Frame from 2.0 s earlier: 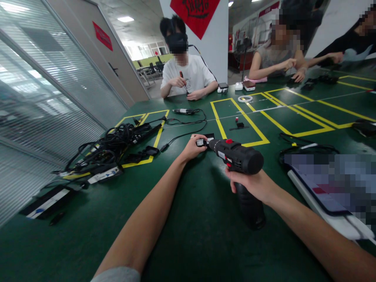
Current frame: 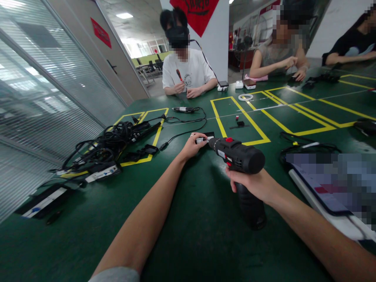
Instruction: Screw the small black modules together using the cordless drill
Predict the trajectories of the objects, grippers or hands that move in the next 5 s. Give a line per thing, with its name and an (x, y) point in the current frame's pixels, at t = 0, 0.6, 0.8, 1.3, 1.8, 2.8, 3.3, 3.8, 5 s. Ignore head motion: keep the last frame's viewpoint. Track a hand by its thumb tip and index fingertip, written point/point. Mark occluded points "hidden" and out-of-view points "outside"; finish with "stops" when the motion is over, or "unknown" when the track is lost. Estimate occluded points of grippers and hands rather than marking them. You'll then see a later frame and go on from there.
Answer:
black and red cordless drill: (245, 172) (245, 171) (246, 171) (246, 172) (252, 176) (247, 175) (245, 175) (244, 177) (244, 178)
right hand: (227, 175)/(229, 179) (226, 175)/(226, 171) (227, 175)/(226, 170) (227, 175)/(226, 172) (233, 178)/(232, 178) (230, 178)/(228, 178) (226, 180)/(228, 182) (221, 181)/(224, 181) (224, 180)/(225, 185)

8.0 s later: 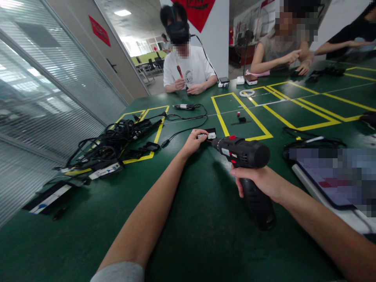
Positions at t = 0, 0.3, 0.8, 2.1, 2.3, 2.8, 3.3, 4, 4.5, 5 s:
right hand: (231, 173)/(230, 176) (231, 172)/(230, 176) (231, 172)/(231, 174) (231, 173)/(231, 177) (231, 172)/(231, 177) (231, 173)/(232, 178) (232, 173)/(232, 177) (232, 172)/(231, 177) (230, 170)/(238, 184) (231, 171)/(235, 181)

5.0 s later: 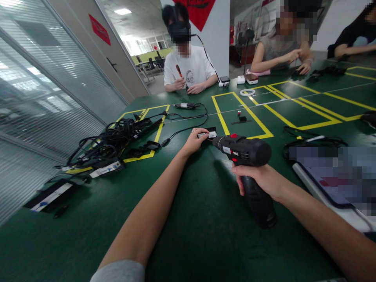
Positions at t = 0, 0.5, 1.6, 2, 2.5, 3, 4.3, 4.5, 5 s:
right hand: (232, 170)/(235, 179) (231, 169)/(236, 180) (230, 170)/(236, 183) (230, 169)/(236, 180) (235, 170)/(233, 172) (236, 170)/(233, 171) (234, 170)/(235, 177) (234, 171)/(234, 176) (232, 173)/(235, 180)

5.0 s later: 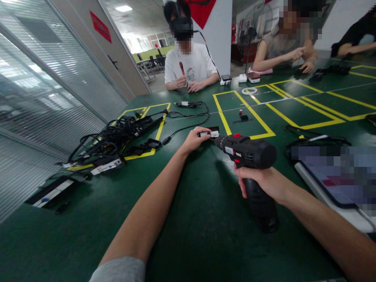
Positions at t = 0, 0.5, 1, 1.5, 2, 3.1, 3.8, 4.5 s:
black and red cordless drill: (254, 169) (254, 169) (255, 169) (253, 169) (226, 193) (230, 216) stops
right hand: (234, 171)/(237, 178) (235, 173)/(237, 178) (235, 173)/(235, 177) (234, 171)/(231, 173) (233, 208)/(232, 192) unknown

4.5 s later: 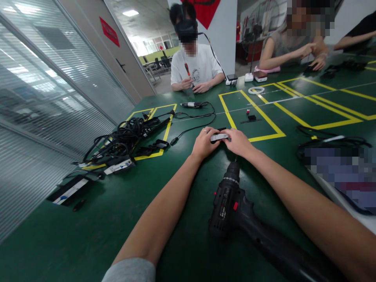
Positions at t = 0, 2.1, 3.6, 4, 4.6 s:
small black module with white label: (219, 136) (204, 159) hidden hidden (58, 240)
left hand: (219, 140)/(219, 131) (202, 162)/(201, 156) unknown
right hand: (225, 139)/(220, 133) (204, 162)/(201, 157) (205, 155)/(209, 159) (206, 155)/(209, 159) (207, 159)/(197, 158)

